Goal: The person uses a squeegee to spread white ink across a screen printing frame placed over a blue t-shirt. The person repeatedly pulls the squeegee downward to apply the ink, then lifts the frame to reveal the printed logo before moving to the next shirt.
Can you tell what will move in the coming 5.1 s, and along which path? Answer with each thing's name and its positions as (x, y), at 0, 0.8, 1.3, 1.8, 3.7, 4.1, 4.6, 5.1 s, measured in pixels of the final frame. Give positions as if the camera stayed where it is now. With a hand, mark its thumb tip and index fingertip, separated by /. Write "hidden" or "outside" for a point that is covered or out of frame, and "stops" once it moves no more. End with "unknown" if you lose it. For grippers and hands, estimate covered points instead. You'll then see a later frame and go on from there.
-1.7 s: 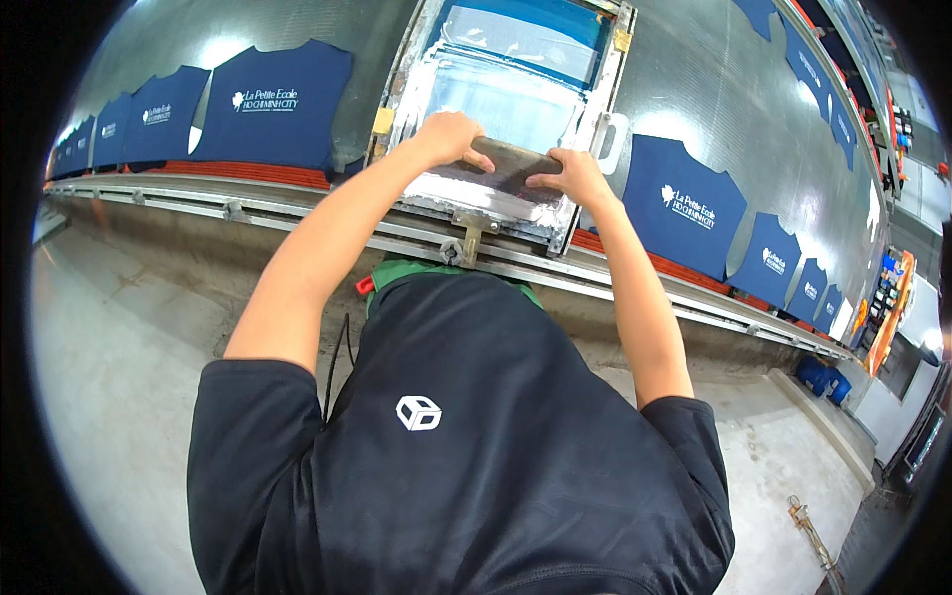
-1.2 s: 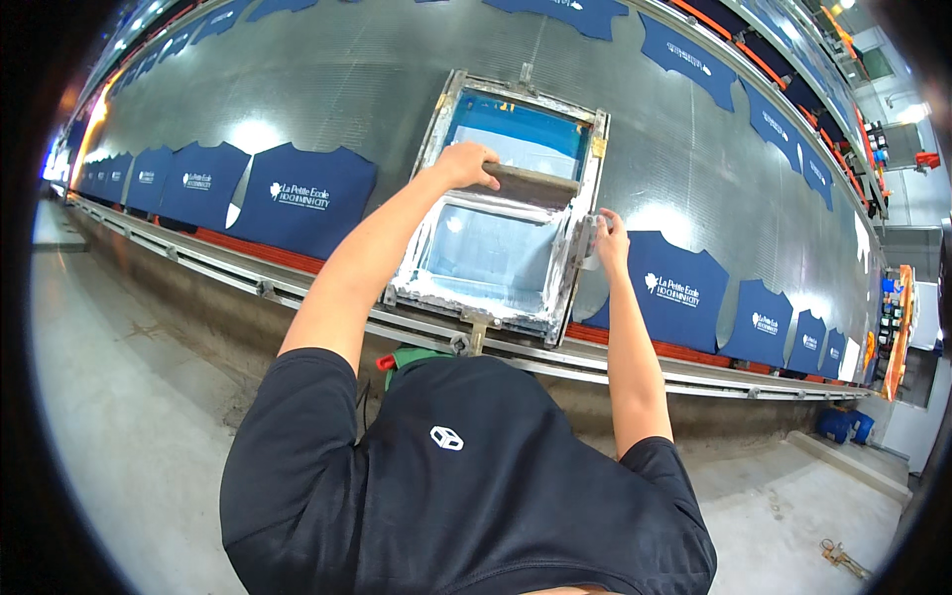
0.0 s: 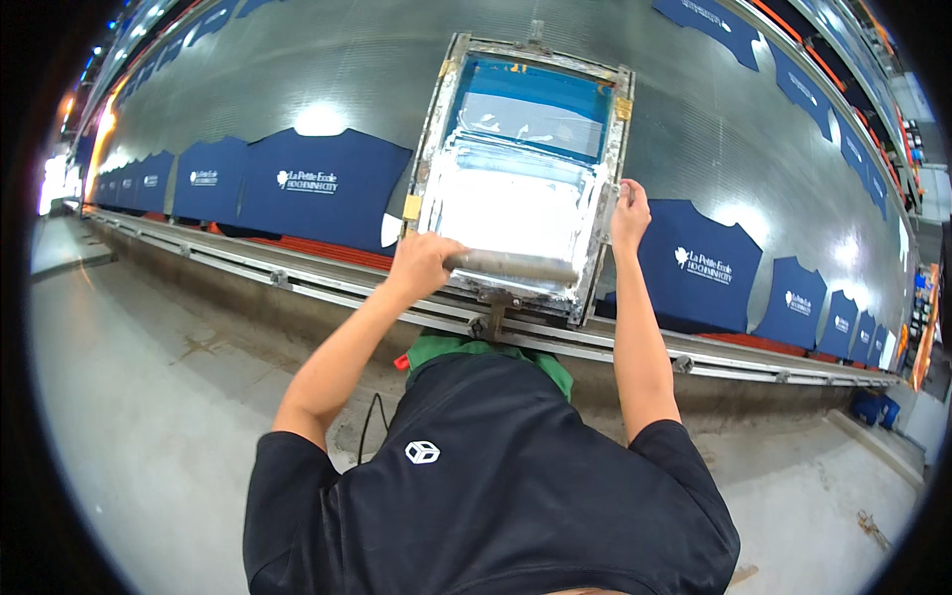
wooden-handled squeegee: (503, 265) (520, 225) (520, 212) (509, 255) (522, 240) (350, 252) (310, 180) (333, 135)
metal screen printing frame: (521, 170) (520, 179) (520, 179) (520, 179) (523, 174) (364, 153) (316, 147) (293, 153)
left hand: (447, 263)/(467, 248) (465, 221)/(477, 210) (458, 215)/(470, 202) (461, 239)/(469, 232) (471, 250)/(498, 228) (321, 264)/(326, 240) (277, 192)/(283, 180) (300, 148)/(308, 134)
right hand: (626, 186)/(625, 185) (565, 239)/(569, 228) (570, 234)/(576, 221) (561, 264)/(561, 248) (638, 174)/(637, 172) (472, 142)/(474, 144) (406, 139)/(414, 140) (359, 148)/(369, 133)

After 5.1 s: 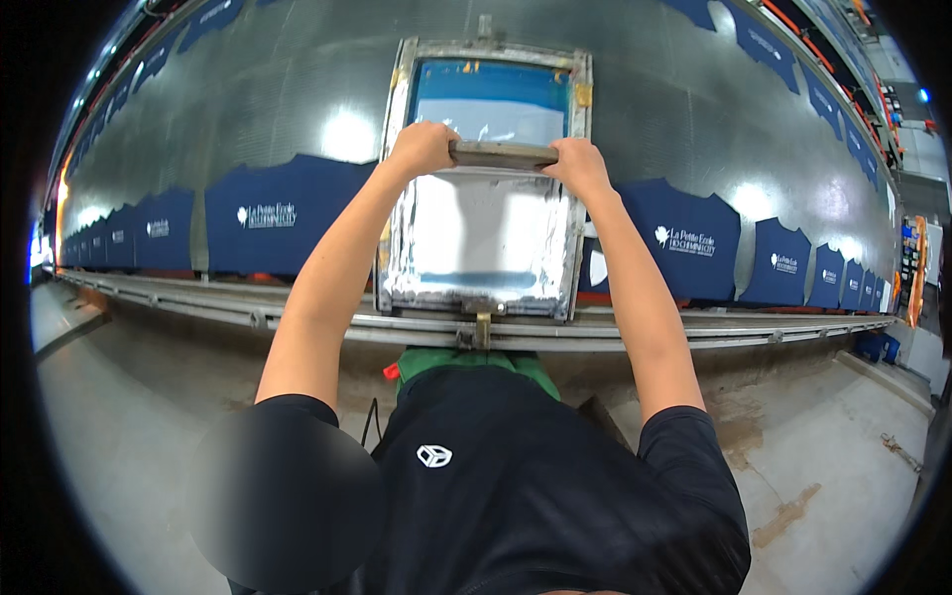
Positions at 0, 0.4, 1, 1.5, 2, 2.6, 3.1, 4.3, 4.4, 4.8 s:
wooden-handled squeegee: (503, 155) (479, 292) (500, 193) (503, 149) (486, 277) (493, 205) (501, 206) (278, 179) (282, 152) (282, 190)
metal screen printing frame: (486, 176) (486, 176) (486, 176) (486, 176) (486, 176) (486, 176) (489, 170) (270, 178) (256, 182) (256, 182)
left hand: (451, 168)/(456, 150) (418, 299)/(443, 277) (446, 205)/(451, 186) (451, 164)/(452, 150) (437, 279)/(444, 259) (469, 218)/(452, 195) (448, 223)/(479, 197) (246, 200)/(254, 185) (251, 175)/(258, 159) (250, 200)/(260, 189)
right hand: (544, 175)/(552, 158) (536, 305)/(524, 282) (545, 209)/(550, 192) (546, 170)/(552, 156) (537, 281)/(534, 265) (536, 197)/(545, 183) (602, 161)/(602, 161) (336, 156)/(355, 145) (293, 153)/(316, 123) (310, 198)/(313, 185)

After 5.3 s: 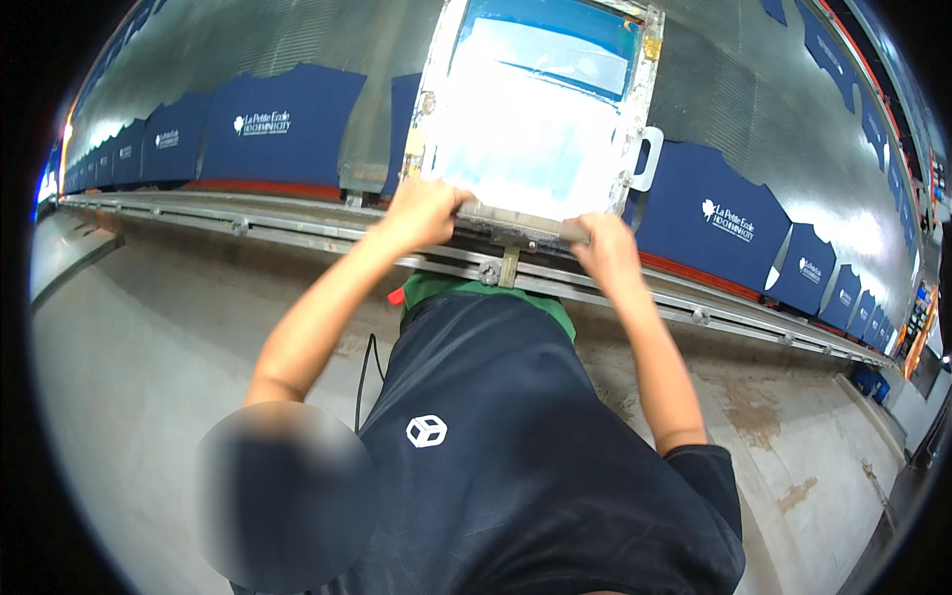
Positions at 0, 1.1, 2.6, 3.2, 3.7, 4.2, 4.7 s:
wooden-handled squeegee: (513, 226) (544, 137) (530, 181) (282, 182) (263, 144) (290, 70) (251, 199)
metal screen printing frame: (535, 107) (535, 107) (536, 99) (299, 77) (292, 83) (256, 96) (256, 96)
left hand: (446, 210)/(473, 195) (489, 131)/(497, 120) (480, 189)/(516, 166) (253, 193)/(263, 170) (234, 164)/(247, 146) (256, 87)/(268, 68) (222, 207)/(235, 190)
right hand: (579, 243)/(574, 219) (591, 155)/(598, 141) (659, 113)/(659, 112) (399, 67)/(407, 66) (373, 77)/(386, 71) (315, 77)/(326, 62) (290, 212)/(279, 196)

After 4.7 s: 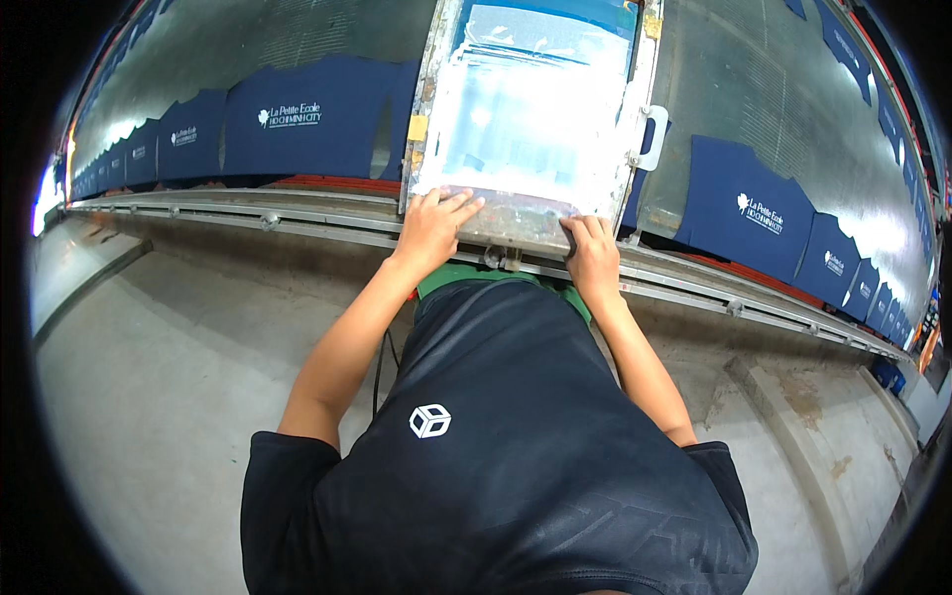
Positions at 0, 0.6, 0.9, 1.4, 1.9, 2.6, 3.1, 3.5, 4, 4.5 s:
wooden-handled squeegee: (513, 220) (536, 149) (547, 120) (523, 197) (530, 159) (547, 127) (347, 180) (290, 171) (319, 56) (297, 153)
metal screen printing frame: (535, 92) (535, 92) (535, 92) (535, 92) (535, 92) (541, 83) (367, 75) (318, 75) (301, 89) (301, 89)
left hand: (448, 223)/(481, 204) (469, 137)/(492, 128) (472, 115)/(493, 106) (457, 186)/(483, 172) (505, 170)/(488, 142) (484, 137)/(521, 116) (308, 196)/(314, 170) (251, 180)/(266, 162) (276, 76)/(287, 57) (263, 162)/(279, 145)
right hand: (577, 243)/(568, 224) (587, 164)/(592, 145) (590, 138)/(603, 123) (581, 208)/(577, 188) (549, 178)/(579, 163) (659, 92)/(658, 93) (475, 51)/(479, 53) (400, 56)/(408, 56) (330, 56)/(348, 30) (335, 154)/(328, 137)

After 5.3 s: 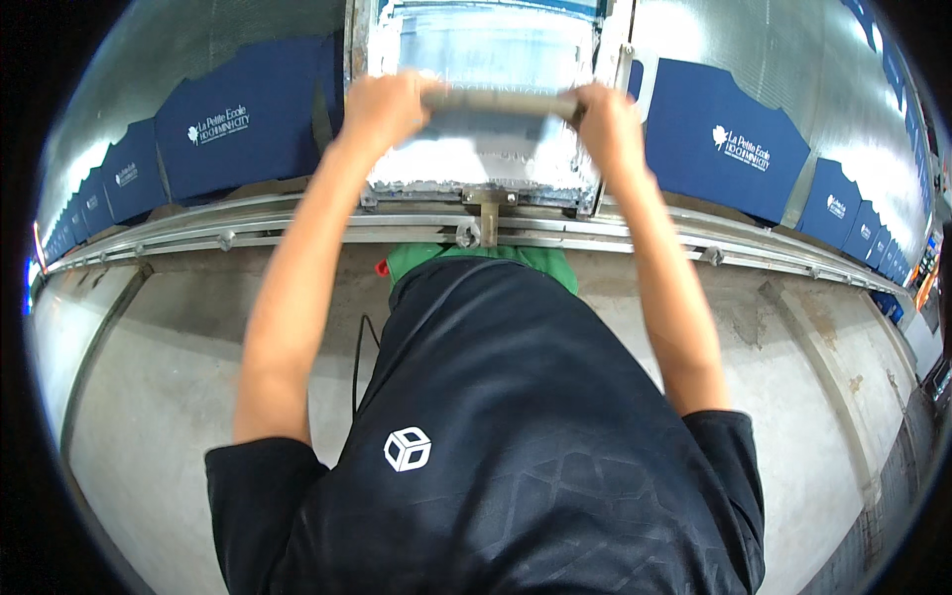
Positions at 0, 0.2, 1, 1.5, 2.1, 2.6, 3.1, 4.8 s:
wooden-handled squeegee: (498, 103) (491, 146) (499, 135) (520, 121) (465, 120) (492, 39) (509, 74) (226, 82)
metal screen printing frame: (491, 54) (491, 54) (491, 54) (491, 54) (491, 54) (491, 54) (495, 27) (148, 149)
left hand: (421, 100)/(441, 81) (415, 148)/(440, 128) (433, 151)/(437, 121) (502, 141)/(462, 104) (452, 140)/(407, 104) (460, 57)/(435, 26) (454, 107)/(479, 67) (197, 108)/(206, 87)
right hand: (562, 107)/(569, 95) (559, 152)/(555, 139) (564, 145)/(568, 127) (550, 145)/(574, 113) (504, 140)/(521, 107) (646, 22)/(655, 16) (643, 29)/(640, 25) (256, 76)/(263, 58)

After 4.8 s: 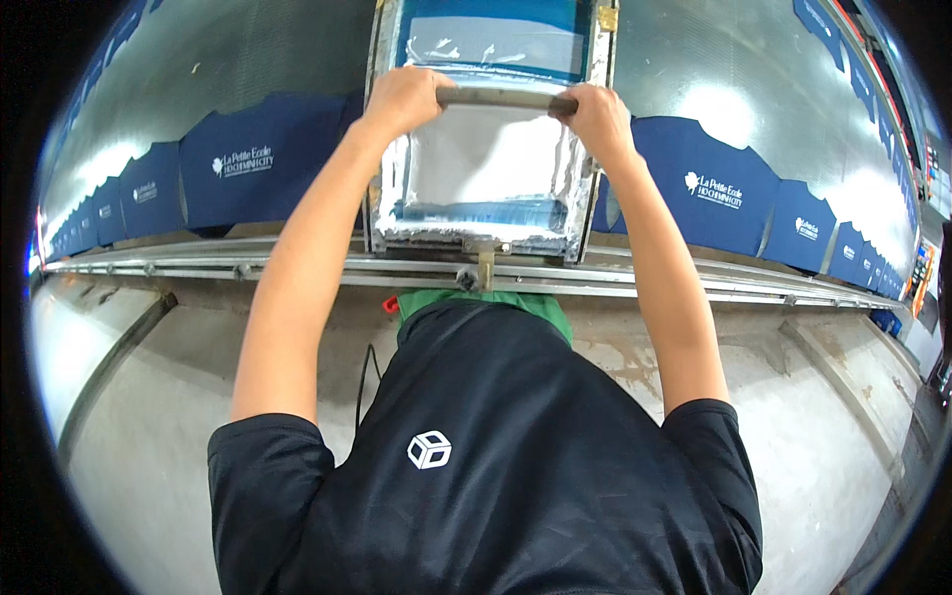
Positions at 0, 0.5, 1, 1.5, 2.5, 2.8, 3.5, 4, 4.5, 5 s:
wooden-handled squeegee: (500, 98) (483, 242) (494, 157) (501, 83) (491, 152) (505, 84) (489, 227) (480, 220) (495, 70) (468, 226)
left hand: (435, 109)/(451, 89) (402, 244)/(435, 220) (424, 164)/(442, 141) (434, 84)/(438, 68) (470, 165)/(453, 140) (463, 100)/(465, 73) (437, 248)/(453, 214) (405, 232)/(429, 207) (422, 85)/(430, 63) (395, 232)/(423, 206)
right hand: (555, 112)/(562, 98) (557, 240)/(544, 223) (555, 163)/(554, 154) (568, 86)/(578, 83) (542, 132)/(553, 127) (613, 106)/(612, 100) (622, 92)/(616, 90) (611, 101)/(605, 99) (551, 89)/(565, 64) (542, 232)/(527, 211)

